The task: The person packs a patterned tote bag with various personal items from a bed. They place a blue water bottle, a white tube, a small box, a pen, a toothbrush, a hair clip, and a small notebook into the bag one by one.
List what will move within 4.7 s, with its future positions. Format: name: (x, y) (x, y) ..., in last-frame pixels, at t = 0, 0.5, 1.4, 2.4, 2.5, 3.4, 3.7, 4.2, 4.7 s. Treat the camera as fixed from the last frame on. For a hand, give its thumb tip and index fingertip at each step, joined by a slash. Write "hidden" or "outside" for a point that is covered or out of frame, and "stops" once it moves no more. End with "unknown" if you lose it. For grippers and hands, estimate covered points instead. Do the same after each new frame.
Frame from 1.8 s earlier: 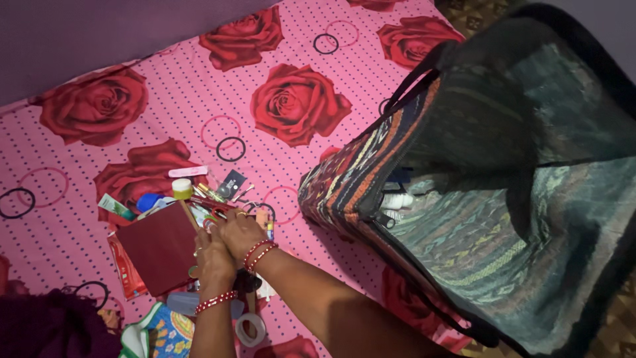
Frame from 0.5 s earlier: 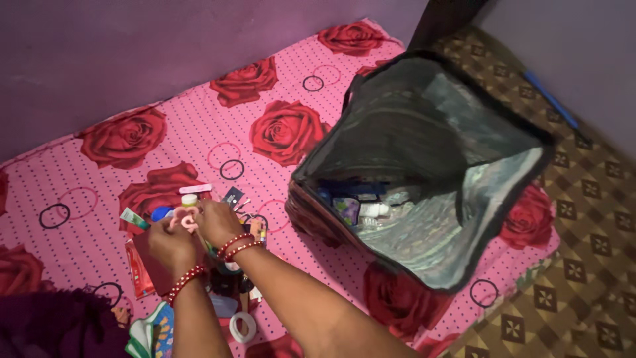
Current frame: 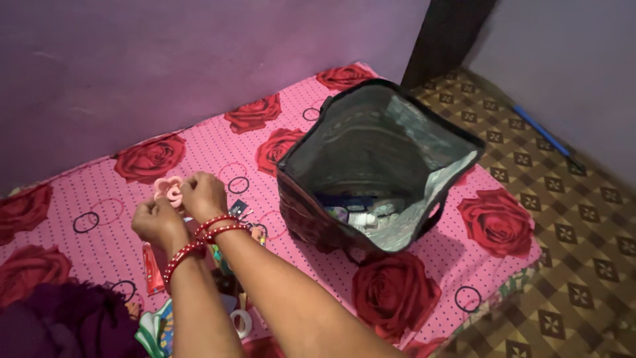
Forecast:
pink flower hair clip: (169, 190) (177, 173) (267, 115) (336, 139) (341, 140) hidden hidden hidden hidden
left hand: (160, 193)/(166, 198) (173, 188)/(177, 185) (291, 142)/(276, 123) (348, 152)/(358, 157) (348, 154)/(361, 160) (374, 156)/(390, 171) (379, 158)/(396, 177) (387, 158)/(397, 175) (381, 151)/(396, 165)
right hand: (183, 185)/(188, 187) (200, 175)/(204, 174) (302, 121)/(300, 120) (374, 128)/(371, 130) (379, 130)/(374, 138) (397, 140)/(403, 158) (397, 143)/(404, 160) (401, 144)/(411, 165) (396, 139)/(400, 155)

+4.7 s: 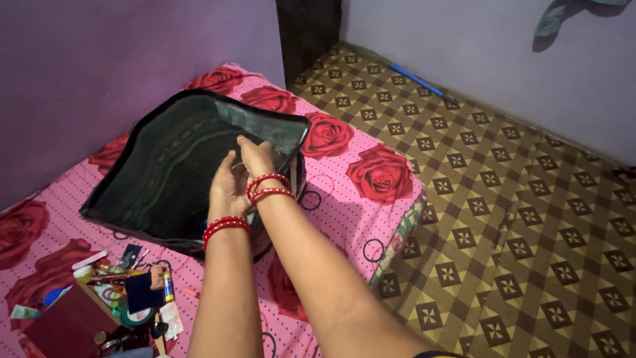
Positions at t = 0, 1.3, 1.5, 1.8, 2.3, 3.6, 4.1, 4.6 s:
small rectangular mirror with navy back: (143, 292) (143, 292) (143, 292) (143, 292) (143, 292) (147, 269) (149, 274) (144, 284)
left hand: (231, 151)/(255, 159) (48, 245)/(68, 237) (26, 277)/(46, 275) (51, 321)/(28, 324) (133, 325)/(100, 325) (150, 272)/(140, 267) (147, 280)/(145, 278) (136, 296)/(138, 294)
right hand: (240, 135)/(259, 147) (70, 228)/(77, 206) (34, 264)/(32, 232) (50, 318)/(51, 305) (137, 320)/(132, 308) (157, 268)/(157, 258) (150, 274)/(154, 261) (143, 262)/(151, 255)

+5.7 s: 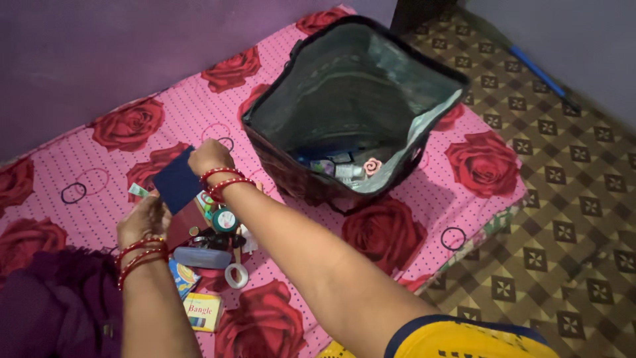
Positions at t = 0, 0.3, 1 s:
small rectangular mirror with navy back: (179, 180) (170, 163) (263, 83)
left hand: (153, 196)/(154, 195) (141, 180)/(142, 180) (245, 100)/(237, 86)
right hand: (193, 154)/(204, 156) (188, 133)/(196, 135) (286, 47)/(288, 45)

